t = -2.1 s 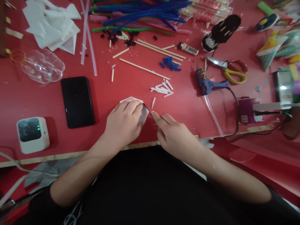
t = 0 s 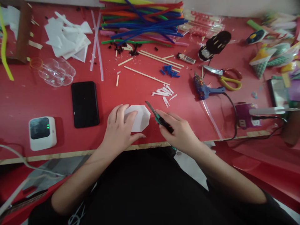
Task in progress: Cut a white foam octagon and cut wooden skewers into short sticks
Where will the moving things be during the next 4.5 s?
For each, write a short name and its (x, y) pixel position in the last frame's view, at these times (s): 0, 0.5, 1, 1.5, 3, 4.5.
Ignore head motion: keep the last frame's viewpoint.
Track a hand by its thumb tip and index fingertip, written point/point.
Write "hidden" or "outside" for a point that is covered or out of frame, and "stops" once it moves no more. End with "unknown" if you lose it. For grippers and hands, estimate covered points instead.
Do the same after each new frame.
green and black utility knife: (162, 122) (160, 124) (161, 124) (157, 121) (170, 127) (177, 112)
left hand: (144, 133)/(136, 113) (144, 126)/(147, 114) (143, 126)/(146, 114) (143, 126)/(146, 114) (138, 125)/(137, 99) (133, 130)/(120, 104)
right hand: (163, 125)/(155, 111) (161, 127)/(151, 113) (162, 126)/(151, 113) (161, 126)/(150, 113) (167, 121)/(163, 109) (166, 106)/(172, 102)

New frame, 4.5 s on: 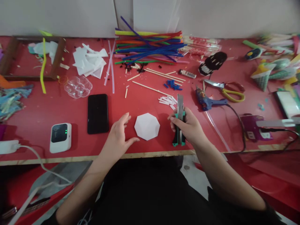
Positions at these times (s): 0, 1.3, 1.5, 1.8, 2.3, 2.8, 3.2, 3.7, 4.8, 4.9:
white foam octagon: (147, 126) (142, 98) (145, 100) (147, 104) (139, 91) (143, 95) (145, 97) (147, 126) stops
green and black utility knife: (180, 122) (171, 101) (171, 101) (170, 103) (168, 105) (169, 104) (170, 103) (176, 123) (166, 130) (166, 130)
left hand: (139, 139)/(128, 114) (134, 98)/(132, 92) (138, 97)/(136, 89) (137, 101)/(138, 95) (134, 99)/(127, 96) (126, 95)/(130, 93) (138, 101)/(134, 96) (142, 124)/(137, 111) (150, 134)/(154, 120) (150, 134)/(153, 119)
right hand: (170, 117)/(175, 113) (165, 88)/(168, 91) (163, 90)/(169, 89) (160, 95)/(167, 93) (162, 93)/(167, 94) (158, 98)/(167, 94) (160, 96)/(169, 92) (168, 118)/(166, 111) (166, 129)/(156, 120) (167, 129)/(156, 120)

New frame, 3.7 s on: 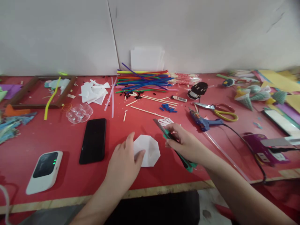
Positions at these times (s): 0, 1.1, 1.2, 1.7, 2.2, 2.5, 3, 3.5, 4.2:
green and black utility knife: (176, 146) (167, 155) (167, 154) (163, 153) (157, 146) (156, 146) (154, 144) (154, 144) (158, 148)
left hand: (141, 148)/(135, 134) (150, 161)/(153, 143) stops
right hand: (168, 141)/(165, 133) (168, 153)/(155, 143) (168, 153)/(155, 143) (167, 154)/(154, 144) (166, 156)/(154, 143) (166, 156)/(153, 143) (166, 156)/(153, 143) (167, 156)/(154, 143) (174, 163)/(158, 148)

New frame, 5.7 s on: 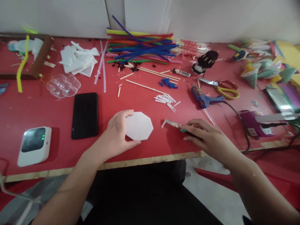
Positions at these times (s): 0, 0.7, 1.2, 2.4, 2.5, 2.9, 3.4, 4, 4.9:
white foam octagon: (139, 126) (126, 108) (123, 106) (125, 108) (125, 108) (125, 108) (123, 108) stops
green and black utility knife: (187, 131) (170, 114) (177, 133) stops
bunch of small white foam offcuts: (165, 100) (165, 100) (165, 100) (159, 101) (158, 101) (159, 104) (157, 100) (121, 63) (125, 67)
left hand: (139, 140)/(133, 111) (133, 123)/(113, 104) (132, 120)/(109, 102) (132, 121)/(111, 101) (133, 122)/(111, 102) (133, 122)/(111, 102) (131, 121)/(109, 102) (128, 119)/(103, 101) (130, 122)/(107, 103)
right hand: (185, 135)/(179, 127) (173, 118)/(160, 118) (179, 120)/(175, 108) (155, 108)/(154, 98) (153, 104)/(154, 100) (153, 103)/(159, 106) (151, 97)/(158, 102) (111, 57)/(121, 64) (167, 97)/(166, 97)

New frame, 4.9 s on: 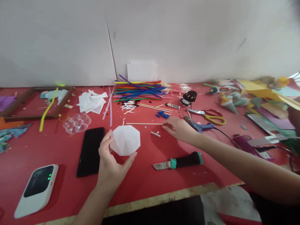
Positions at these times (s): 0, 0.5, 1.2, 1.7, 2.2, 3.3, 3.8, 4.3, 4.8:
white foam octagon: (125, 140) (125, 141) (125, 141) (123, 141) (126, 140) (132, 138) (137, 140) (148, 115) (145, 117)
left hand: (133, 154)/(114, 137) (132, 153)/(112, 137) (133, 153)/(112, 137) (132, 152)/(112, 137) (133, 153)/(114, 137) (132, 149)/(125, 139) (131, 146)/(127, 137) (141, 119)/(133, 107) (137, 124)/(135, 120)
right hand: (164, 127)/(163, 127) (154, 135)/(149, 136) (142, 118)/(136, 116) (146, 118)/(144, 120) (146, 127)/(145, 129) (142, 134)/(140, 126) (154, 125)/(149, 125) (157, 122)/(157, 123) (164, 118)/(158, 118)

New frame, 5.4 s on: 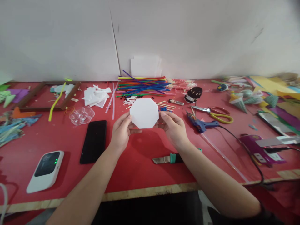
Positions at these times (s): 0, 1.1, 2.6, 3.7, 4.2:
left hand: (133, 115)/(135, 113) (138, 119)/(131, 105) (141, 119)/(130, 104) (136, 115)/(131, 111) (137, 116)/(131, 111)
right hand: (162, 113)/(158, 115) (160, 113)/(159, 116) (159, 115)/(159, 110) (165, 112)/(164, 108) (161, 114)/(159, 114)

